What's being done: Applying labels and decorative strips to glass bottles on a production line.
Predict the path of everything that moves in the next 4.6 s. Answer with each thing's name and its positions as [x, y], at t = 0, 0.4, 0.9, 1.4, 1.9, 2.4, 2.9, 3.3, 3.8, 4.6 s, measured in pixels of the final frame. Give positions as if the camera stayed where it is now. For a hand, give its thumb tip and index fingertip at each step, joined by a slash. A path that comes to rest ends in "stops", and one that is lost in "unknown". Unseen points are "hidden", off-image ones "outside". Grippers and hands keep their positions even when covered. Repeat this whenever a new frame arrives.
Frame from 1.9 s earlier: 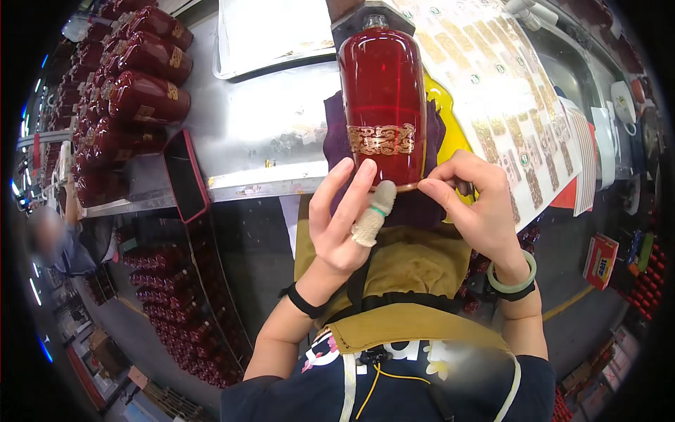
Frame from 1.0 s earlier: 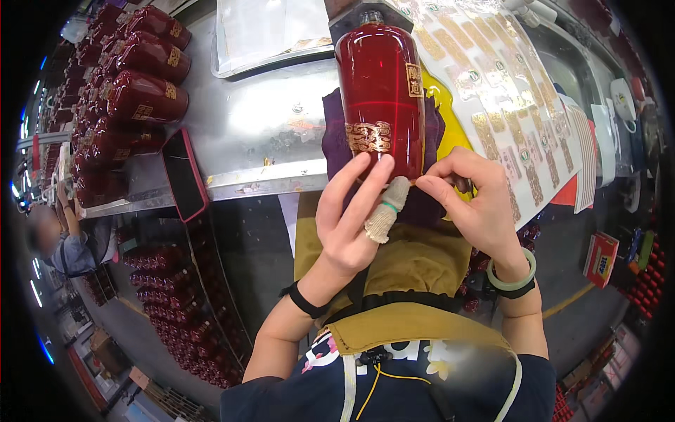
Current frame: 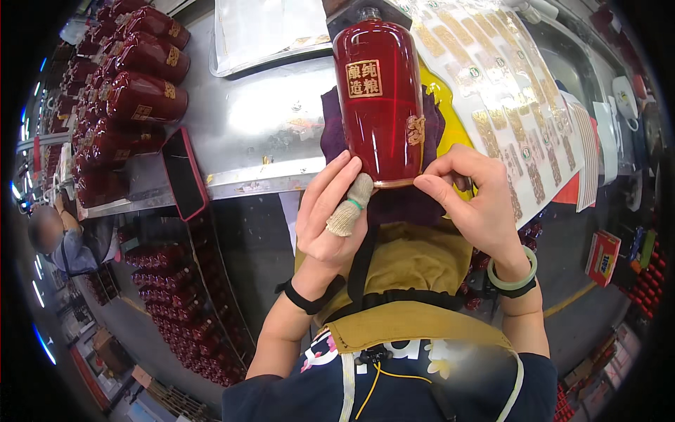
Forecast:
small dark scraper: [461, 181] [463, 182] [459, 182] [459, 183] [446, 182] [445, 181] [448, 181] [463, 169] [420, 199] [431, 201]
left hand: [367, 178]/[364, 174] [373, 187]/[373, 183] [368, 183]/[368, 176] [380, 184]/[381, 171] [366, 181]/[364, 168] [367, 185]/[368, 166] [363, 198]/[378, 173] [380, 196]/[407, 169] [374, 173]/[376, 121] [383, 174]/[391, 130]
right hand: [422, 181]/[433, 180] [423, 181]/[435, 180] [419, 181]/[431, 182] [419, 181]/[431, 181] [403, 178]/[421, 173] [400, 176]/[421, 171] [411, 170]/[419, 168] [454, 170]/[448, 149] [410, 183]/[412, 171] [417, 183]/[419, 175]

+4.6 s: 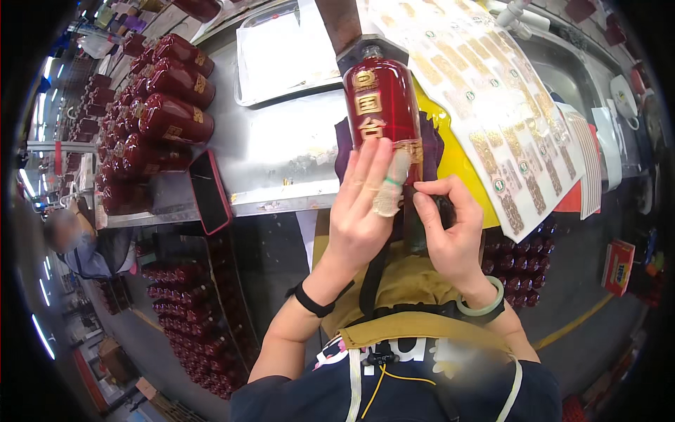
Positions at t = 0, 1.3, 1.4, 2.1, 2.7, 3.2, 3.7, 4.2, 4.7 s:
red glass bottle with gold labels: [384, 120] [382, 125] [382, 124] [381, 128] [386, 127] [403, 175] [586, 278] [490, 356] hidden
thin gold decorative strip: hidden [387, 199] [385, 198] [390, 198] [392, 200] [404, 265] hidden hidden hidden
small dark scraper: [432, 214] [429, 212] [426, 213] [437, 107] [459, 106] [480, 106] [604, 313] hidden hidden
left hand: [390, 192]/[394, 152] [375, 196]/[357, 154] [375, 196]/[357, 153] [392, 192]/[350, 140] [346, 184]/[323, 120] [391, 163]/[394, 130] [552, 293]/[564, 91] [524, 174]/[540, 142] [424, 107]/[443, 86]
right hand: [419, 198]/[420, 191] [426, 194]/[429, 189] [420, 198]/[424, 193] [449, 112]/[439, 85] [416, 157]/[403, 154] [443, 104]/[447, 81] [591, 291]/[599, 290] [493, 362]/[491, 363] [479, 328]/[474, 333]

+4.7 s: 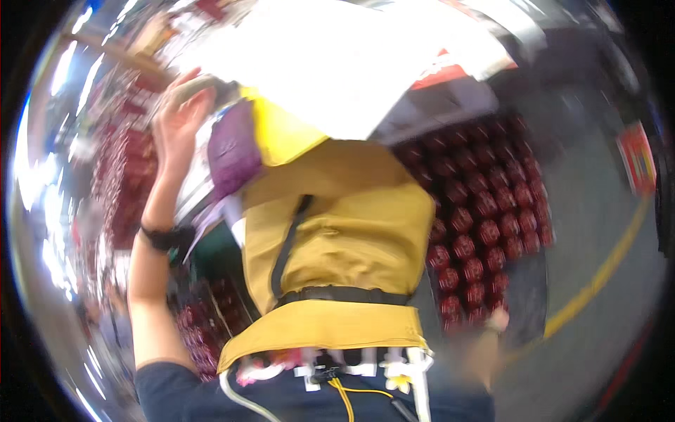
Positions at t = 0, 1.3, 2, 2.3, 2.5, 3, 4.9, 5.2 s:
red glass bottle with gold labels: hidden [118, 256] [181, 170] [224, 137] [226, 128] [207, 136] [222, 126] [222, 128]
small dark scraper: hidden hidden hidden [188, 148] [196, 140] [200, 180] [268, 112] [264, 122]
left hand: [197, 105]/[202, 86] [128, 244]/[122, 252] [145, 176]/[172, 156] [189, 130]/[212, 129] [196, 125]/[216, 129] [232, 171]/[184, 139] [220, 164]/[209, 129] [231, 171]/[195, 145]

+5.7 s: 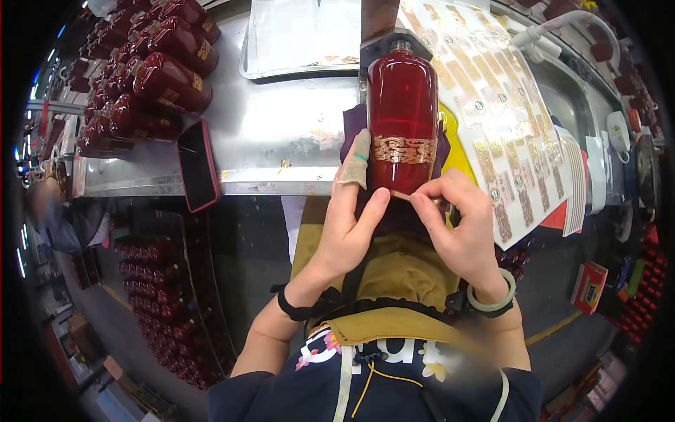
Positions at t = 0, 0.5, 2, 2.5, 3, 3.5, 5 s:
thin gold decorative strip: [401, 195] [405, 195] [400, 194] [410, 198] [408, 195] [419, 195] [416, 196]
small dark scraper: [450, 212] [454, 205] [454, 208] [471, 205] [471, 202] [471, 200] [482, 205]
left hand: [383, 197]/[364, 142] [387, 190]/[364, 141] [378, 200]/[383, 190] [379, 191]/[379, 186] [381, 190]/[379, 185] [383, 196]/[394, 188] [374, 194]/[370, 179]
right hand: [415, 200]/[422, 199] [420, 194]/[432, 197] [416, 192]/[428, 197] [437, 201]/[446, 199] [436, 197]/[446, 198] [437, 193]/[447, 194] [454, 202]/[463, 206]

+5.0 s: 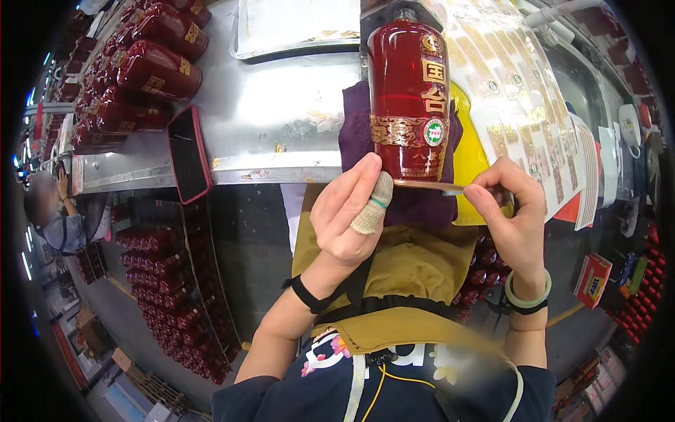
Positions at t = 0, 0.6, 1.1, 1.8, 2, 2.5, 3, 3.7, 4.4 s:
thin gold decorative strip: [425, 185] [425, 184] [437, 182] [431, 182] [414, 184] [429, 181] [422, 185] [414, 183] [407, 183]
small dark scraper: [499, 196] [490, 195] [487, 190] [483, 191] [481, 195] [481, 191] [487, 198] [481, 190] [475, 193]
left hand: [378, 181]/[374, 164] [395, 176]/[393, 167] [400, 184]/[401, 181] [396, 180]/[400, 175] [386, 172]/[384, 168] [400, 183]/[410, 175] [382, 181]/[385, 164] [386, 176]/[386, 172] [379, 176]/[379, 167]
right hand: [467, 192]/[477, 196] [455, 187]/[463, 188] [452, 183]/[460, 183] [445, 185]/[454, 185] [442, 189]/[452, 187] [443, 185]/[452, 185] [445, 191]/[455, 191] [441, 183]/[451, 184] [434, 183]/[443, 183]

